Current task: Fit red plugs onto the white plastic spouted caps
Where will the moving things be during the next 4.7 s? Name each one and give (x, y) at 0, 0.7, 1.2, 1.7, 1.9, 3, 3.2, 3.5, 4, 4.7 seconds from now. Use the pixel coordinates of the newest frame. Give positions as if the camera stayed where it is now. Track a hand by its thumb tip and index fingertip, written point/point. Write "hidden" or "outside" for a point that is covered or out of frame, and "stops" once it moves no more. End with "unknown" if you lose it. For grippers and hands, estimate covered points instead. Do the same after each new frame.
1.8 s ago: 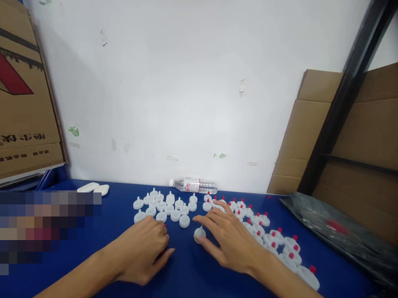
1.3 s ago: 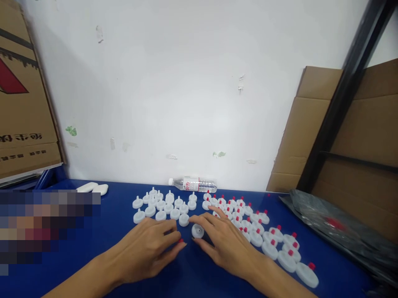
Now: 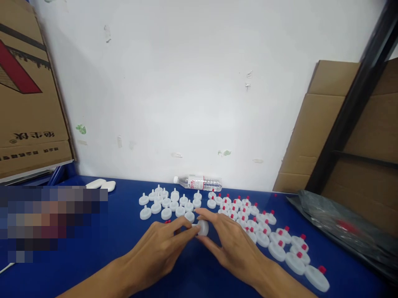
white spouted cap: (203, 228) (203, 226) (200, 237) (197, 246) hidden hidden hidden hidden hidden hidden
white spouted cap: (190, 216) (190, 216) (190, 216) (190, 216) (190, 216) (193, 223) (199, 237) (198, 237) (197, 240) (198, 237)
left hand: (183, 234)/(203, 230) (178, 226)/(197, 221) (186, 231)/(189, 242) (184, 238)/(187, 251) (185, 235)/(186, 243) (183, 234)/(201, 223) (185, 233)/(201, 233) (178, 225)/(178, 233) (165, 239)/(171, 244) (180, 238)/(187, 241)
right hand: (203, 237)/(196, 212) (204, 233)/(195, 214) (202, 240)/(191, 229) (196, 248)/(187, 243) (192, 249)/(189, 252) (205, 231)/(202, 224) (196, 242)/(196, 227) (197, 242)/(196, 231) (196, 244)/(193, 234) (200, 242)/(192, 233)

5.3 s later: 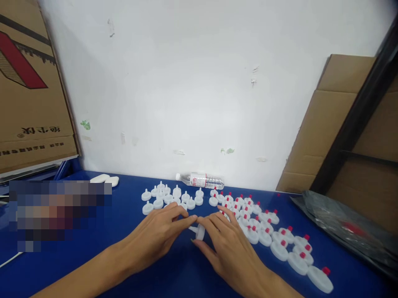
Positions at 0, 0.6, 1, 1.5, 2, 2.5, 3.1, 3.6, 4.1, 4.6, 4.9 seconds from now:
white spouted cap: (200, 232) (201, 228) (200, 236) (199, 234) (201, 234) (205, 229) (209, 230) hidden hidden hidden hidden
white spouted cap: hidden hidden hidden hidden hidden hidden (199, 226) (197, 229) (199, 230) (199, 230) (198, 236)
small red plug: hidden (190, 223) (189, 229) (191, 229) (203, 227) hidden hidden hidden hidden hidden hidden
left hand: (182, 222)/(200, 220) (188, 225)/(196, 223) (188, 230)/(188, 244) (187, 231)/(190, 236) (176, 216)/(179, 213) (166, 207)/(174, 210) (183, 214)/(191, 214) (165, 232)/(168, 239) (184, 232)/(193, 234) (188, 227)/(192, 228) (186, 229)/(185, 243)
right hand: (199, 237)/(194, 222) (200, 234)/(196, 219) (198, 240)/(194, 223) (198, 236)/(192, 231) (202, 232)/(199, 233) (206, 228)/(200, 226) (201, 231)/(195, 217) (199, 235)/(194, 220) (201, 234)/(193, 220) (200, 237)/(193, 220) (197, 241)/(193, 224)

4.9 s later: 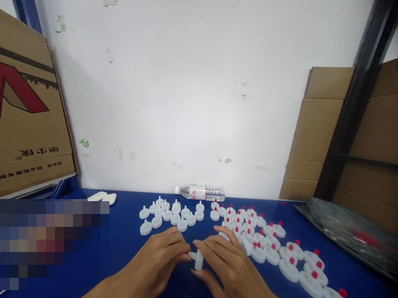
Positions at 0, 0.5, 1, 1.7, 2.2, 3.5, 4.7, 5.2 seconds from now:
white spouted cap: (198, 259) (198, 257) (201, 255) (213, 253) stops
white spouted cap: (182, 225) (182, 225) (182, 225) (184, 240) (199, 253) (201, 257) (201, 269) (208, 246)
small red plug: (188, 248) (188, 248) (202, 246) hidden hidden hidden hidden hidden
small red plug: hidden hidden hidden hidden hidden (185, 250) hidden (201, 239)
left hand: (187, 252)/(185, 268) (189, 250)/(191, 258) (178, 234)/(186, 222) (182, 235)/(185, 238) (178, 230)/(182, 235) (185, 234)/(189, 237) (193, 252)/(187, 276) (195, 274)/(196, 261)
right hand: (198, 265)/(193, 246) (193, 261)/(191, 245) (200, 261)/(195, 243) (201, 255)/(196, 234) (203, 258)/(197, 249) (202, 264)/(199, 254) (202, 275)/(197, 263) (209, 250)/(201, 243)

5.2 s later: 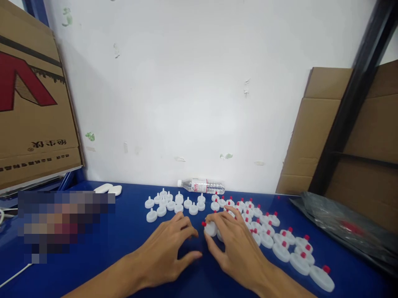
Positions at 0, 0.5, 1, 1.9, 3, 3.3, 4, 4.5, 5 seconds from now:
white spouted cap: (210, 229) (211, 236) (212, 235) (216, 222) stops
white spouted cap: (193, 209) (193, 209) (193, 209) (201, 217) (210, 228) (208, 235) (200, 241) (200, 239) (202, 236)
white spouted cap: (201, 206) (201, 206) (201, 206) (201, 206) (201, 206) (201, 206) (201, 206) (201, 206) (205, 197)
small red plug: (204, 223) (204, 237) (209, 229) (217, 216) stops
small red plug: hidden hidden (191, 232) (201, 211) (199, 222) (199, 225) (200, 231) (202, 229) (203, 227)
left hand: (198, 253)/(199, 243) (196, 248)/(200, 249) (191, 234)/(195, 236) (203, 211)/(203, 214) (200, 223)/(200, 235) (201, 228)/(194, 245) (198, 233)/(196, 239) (195, 202)/(196, 205) (204, 193)/(203, 197)
right hand: (211, 233)/(204, 226) (209, 236)/(206, 237) (209, 238)/(202, 236) (206, 234)/(205, 210) (209, 232)/(204, 214) (208, 237)/(201, 222) (222, 217)/(216, 221) (200, 252)/(197, 243) (217, 221)/(211, 218)

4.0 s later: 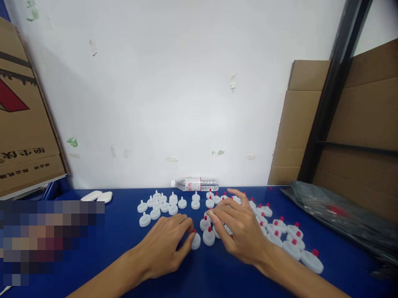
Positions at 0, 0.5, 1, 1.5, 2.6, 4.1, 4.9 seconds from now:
white spouted cap: (195, 204) (195, 204) (198, 195) (207, 225) (206, 225) (205, 226) (203, 236)
left hand: (192, 233)/(191, 239) (188, 202)/(190, 204) (197, 192)/(196, 196) (190, 211)/(193, 210) (163, 220)/(168, 226) (196, 219)/(196, 219) (197, 232)/(188, 250)
right hand: (214, 215)/(208, 219) (194, 253)/(191, 244) (209, 219)/(204, 217) (200, 228)/(198, 220) (201, 228)/(198, 222) (198, 233)/(198, 222) (199, 242)/(199, 239)

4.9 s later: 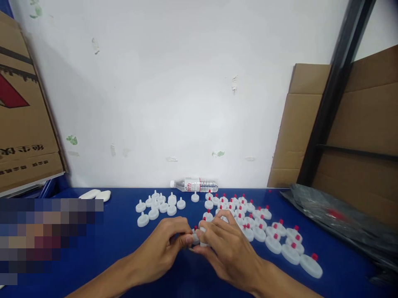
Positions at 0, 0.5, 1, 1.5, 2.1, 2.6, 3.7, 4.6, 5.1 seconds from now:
white spouted cap: (201, 238) (201, 238) (193, 215) stops
white spouted cap: (195, 198) (195, 198) (195, 198) (196, 193) (206, 226) (199, 238) (199, 234) (186, 221) (179, 233)
white spouted cap: (143, 220) (143, 220) (143, 220) (143, 220) (143, 220) (143, 220) (143, 220) (143, 220) (163, 224)
small red plug: (171, 234) (171, 234) (171, 234) (171, 234) (171, 234) hidden hidden (188, 211) (180, 225)
left hand: (195, 234)/(186, 252) (195, 239)/(189, 258) (195, 204)/(188, 211) (199, 188)/(197, 186) (185, 225)/(181, 226) (175, 235)/(173, 235) (192, 230)/(196, 231) (181, 216)/(180, 223) (163, 205)/(162, 208)
right hand: (197, 244)/(197, 240) (194, 252)/(196, 246) (214, 220)/(206, 209) (215, 221)/(206, 210) (203, 234)/(198, 219) (205, 239)/(194, 232) (204, 237)/(195, 231) (200, 233)/(194, 214) (199, 238)/(187, 229)

